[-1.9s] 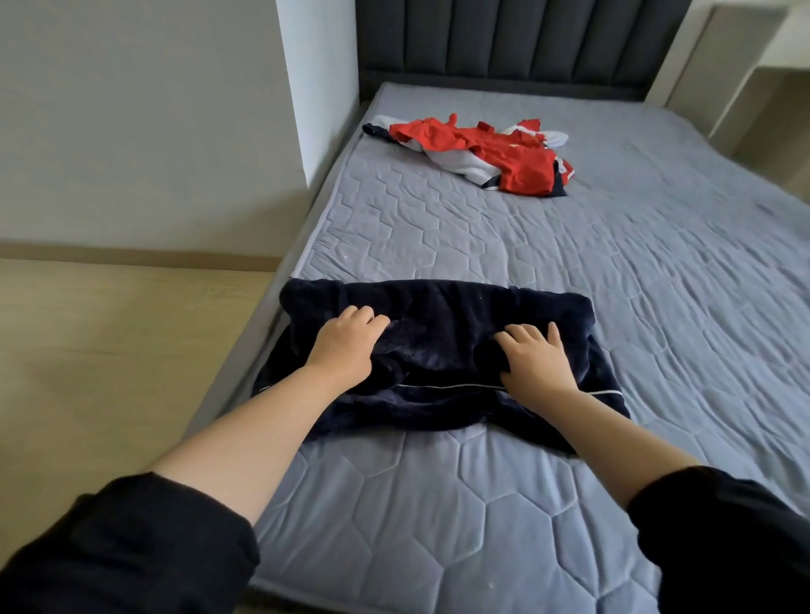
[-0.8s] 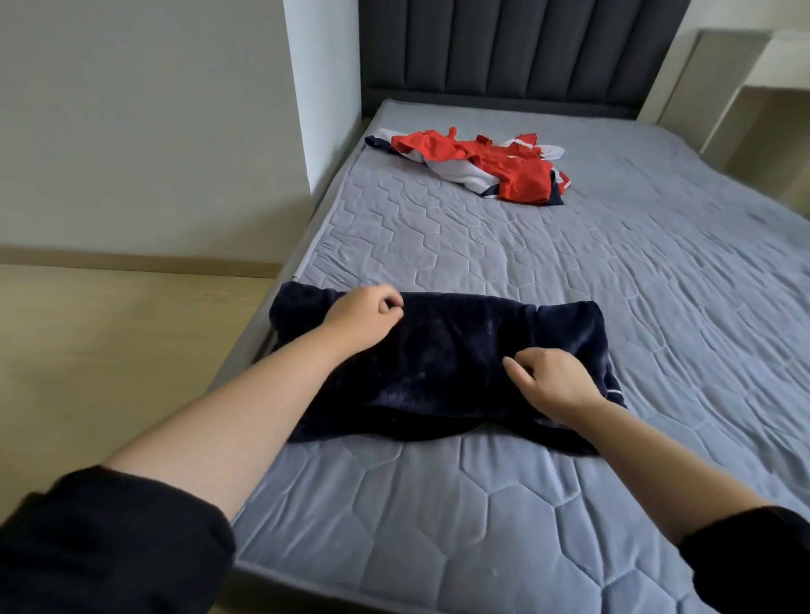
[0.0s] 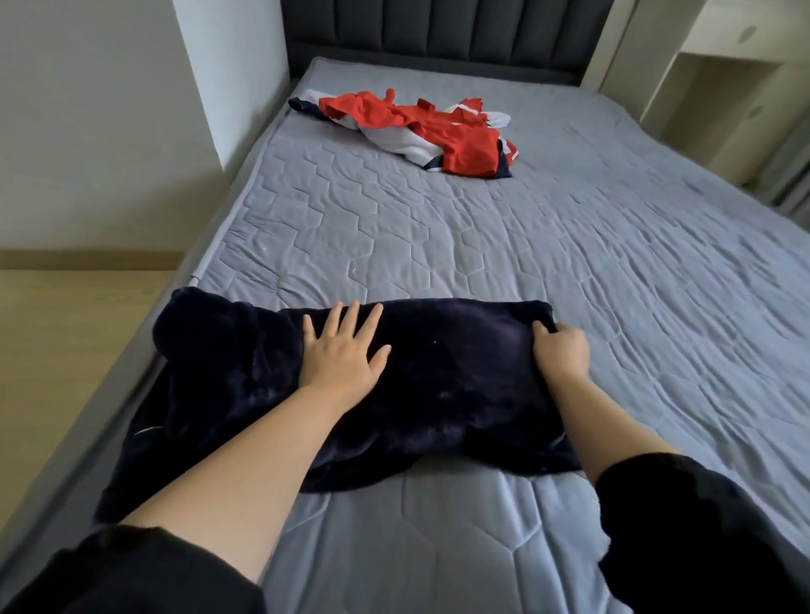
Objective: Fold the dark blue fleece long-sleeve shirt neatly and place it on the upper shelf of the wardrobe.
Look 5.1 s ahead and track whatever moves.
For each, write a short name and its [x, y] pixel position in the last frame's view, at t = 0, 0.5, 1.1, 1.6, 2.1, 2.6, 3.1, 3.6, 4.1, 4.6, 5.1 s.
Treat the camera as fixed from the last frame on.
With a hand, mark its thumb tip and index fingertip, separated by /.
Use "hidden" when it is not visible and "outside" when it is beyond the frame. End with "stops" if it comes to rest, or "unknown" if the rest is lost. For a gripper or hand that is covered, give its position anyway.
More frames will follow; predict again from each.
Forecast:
dark blue fleece shirt: [373, 395] [379, 395] [399, 386] [404, 386] [404, 388] [398, 389] [404, 390] [310, 390] [216, 401] [353, 369] [389, 368]
left hand: [385, 343]/[374, 300] [384, 341]/[375, 301] [287, 343]/[280, 310] [190, 363]/[135, 355] [165, 305]/[172, 332] [202, 328]/[161, 292] [220, 385]/[203, 395] [138, 351]/[139, 359] [94, 317]/[109, 308] [337, 344]/[362, 299] [394, 283]/[415, 274]
right hand: [540, 322]/[540, 341] [471, 295]/[483, 267] [324, 327]/[330, 303] [327, 348]/[337, 315] [329, 353]/[339, 317] stops

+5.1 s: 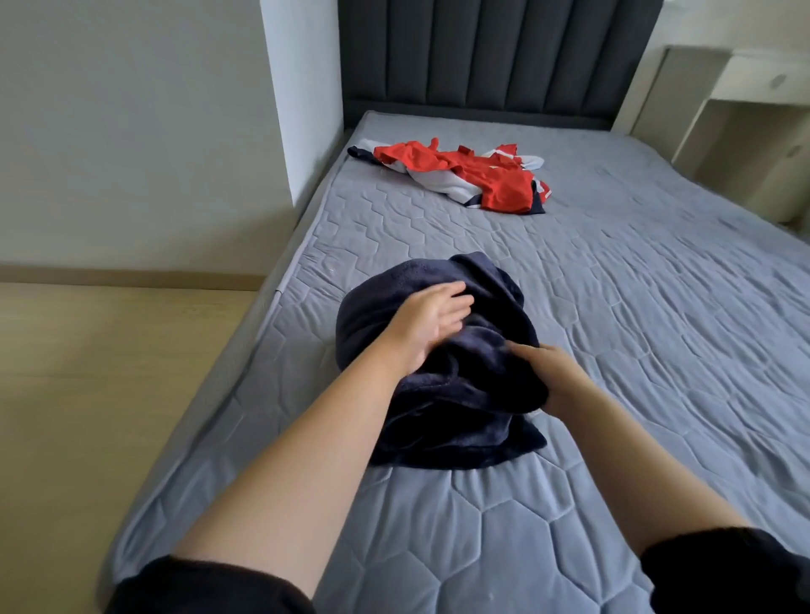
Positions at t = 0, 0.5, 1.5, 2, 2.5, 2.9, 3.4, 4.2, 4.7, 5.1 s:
dark blue fleece shirt: [443, 365] [440, 387] [435, 388] [433, 391] [423, 392] [433, 387] [442, 392] [450, 175] hidden hidden
left hand: [452, 293]/[467, 288] [464, 375]/[457, 319] [430, 330]/[426, 306] [405, 329]/[413, 311] [392, 327]/[389, 303] [401, 325]/[392, 301] [451, 370]/[461, 331] [407, 128]/[437, 27] unknown
right hand: [500, 346]/[496, 347] [506, 350]/[506, 358] [490, 315]/[500, 335] [447, 330]/[448, 320] [423, 349]/[433, 316] [471, 345]/[500, 360] [478, 344]/[477, 370] [452, 125]/[468, 127] unknown

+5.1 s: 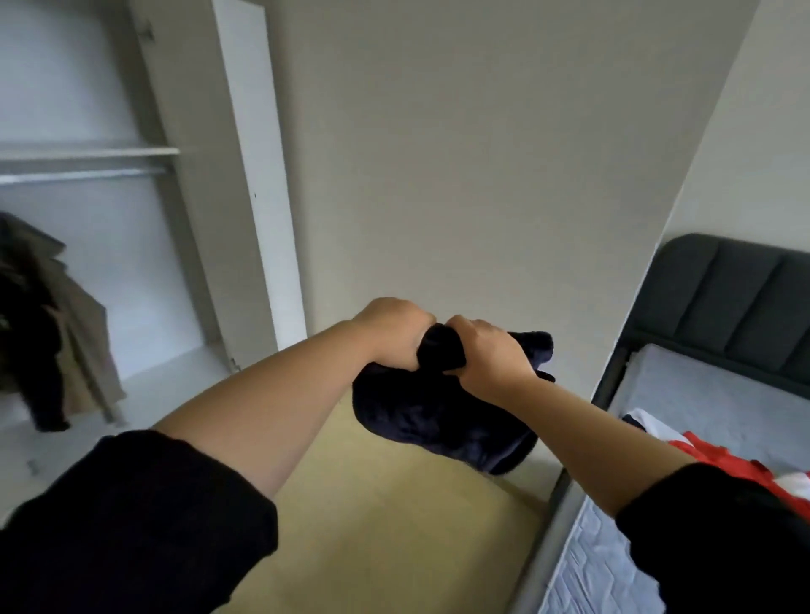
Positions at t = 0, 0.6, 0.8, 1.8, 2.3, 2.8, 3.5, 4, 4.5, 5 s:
dark blue fleece shirt: [443, 403] [236, 269] [205, 222] outside outside [2, 110] [17, 125] [19, 127] [7, 108] outside
left hand: [416, 358]/[418, 343] [224, 257]/[221, 249] [190, 222]/[187, 215] outside outside outside outside outside outside [35, 108]/[26, 84]
right hand: [448, 361]/[448, 332] [270, 277]/[260, 240] [237, 228]/[230, 211] [45, 112]/[25, 93] [40, 99]/[18, 80] [37, 138]/[24, 126] [8, 103]/[9, 105] [8, 107]/[8, 105] [22, 99]/[25, 92] [66, 113]/[71, 95]

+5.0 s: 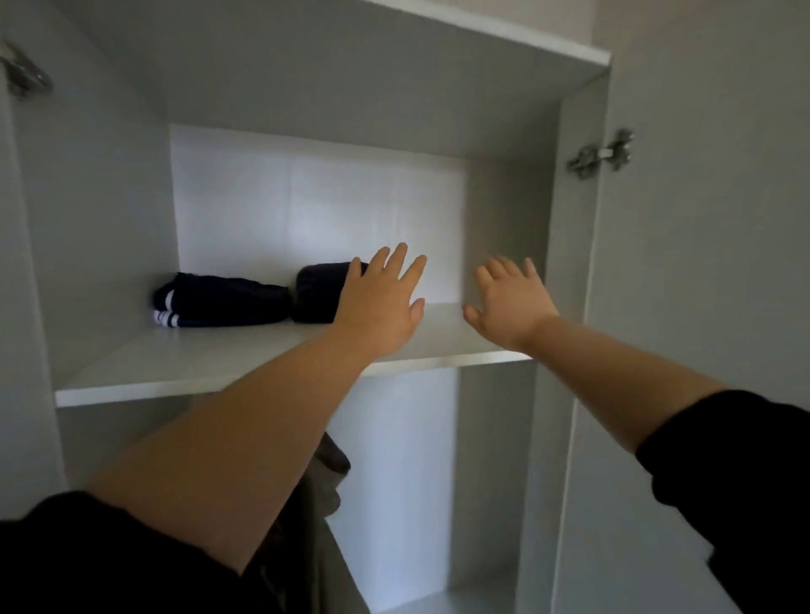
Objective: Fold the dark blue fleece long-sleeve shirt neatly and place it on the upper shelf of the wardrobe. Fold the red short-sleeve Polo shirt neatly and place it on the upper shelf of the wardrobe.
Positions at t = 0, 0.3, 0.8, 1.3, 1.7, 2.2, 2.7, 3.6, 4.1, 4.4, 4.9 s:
left hand: [419, 294]/[418, 251] [657, 322]/[653, 245] unknown
right hand: [463, 300]/[475, 265] [726, 344]/[740, 274] unknown

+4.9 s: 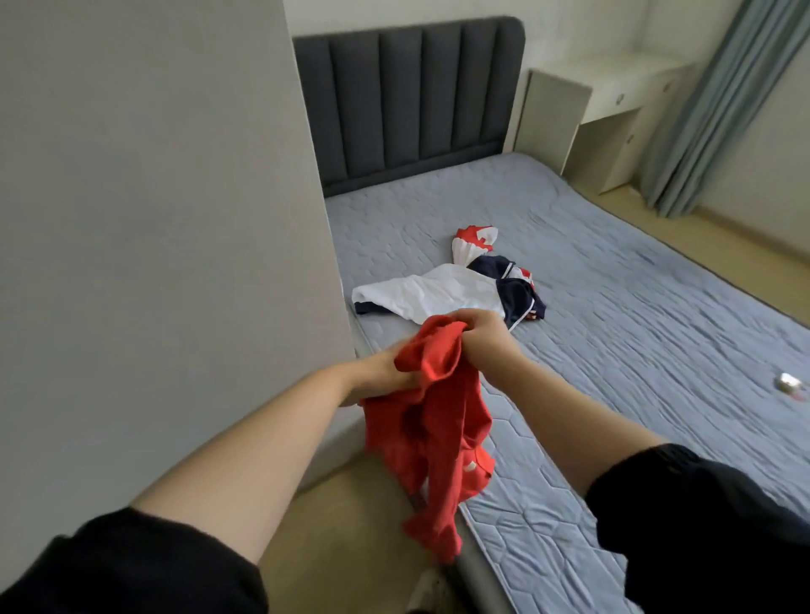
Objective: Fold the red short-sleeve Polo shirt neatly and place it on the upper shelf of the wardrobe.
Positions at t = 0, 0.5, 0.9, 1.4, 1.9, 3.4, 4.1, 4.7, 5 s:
red short-sleeve polo shirt: [437, 424] [383, 576] outside outside outside outside outside outside outside
left hand: [444, 378]/[444, 345] [396, 529]/[398, 488] outside outside [803, 595]/outside outside outside outside outside
right hand: [459, 340]/[433, 327] [464, 496]/[417, 434] outside outside outside outside outside outside outside

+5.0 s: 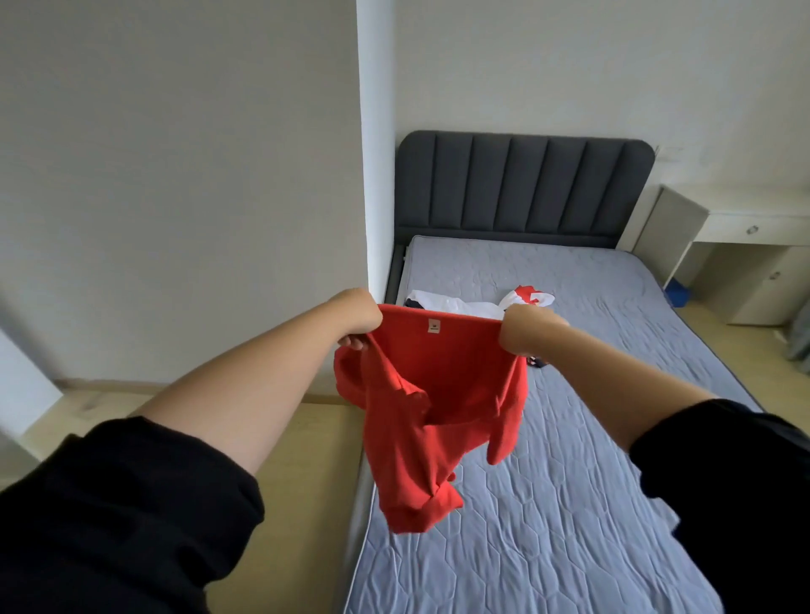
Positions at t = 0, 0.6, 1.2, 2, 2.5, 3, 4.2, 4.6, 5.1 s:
red short-sleeve polo shirt: [428, 415] [451, 411] [463, 458] [505, 528] [506, 536] [479, 535] [472, 516] [476, 545] [474, 546]
left hand: [353, 323]/[362, 338] [373, 313]/[386, 319] [418, 386]/[415, 376] [447, 413]/[424, 412] [446, 432]/[438, 434] [438, 439]/[437, 443] [471, 540]/[465, 531] [457, 596]/[461, 600] [427, 575]/[423, 576]
right hand: [516, 337]/[517, 348] [546, 331]/[545, 329] [516, 374]/[531, 387] [603, 431]/[614, 439] [549, 437]/[554, 445] [507, 446]/[508, 447] [492, 546]/[491, 545] [532, 589]/[525, 581] [522, 596]/[513, 593]

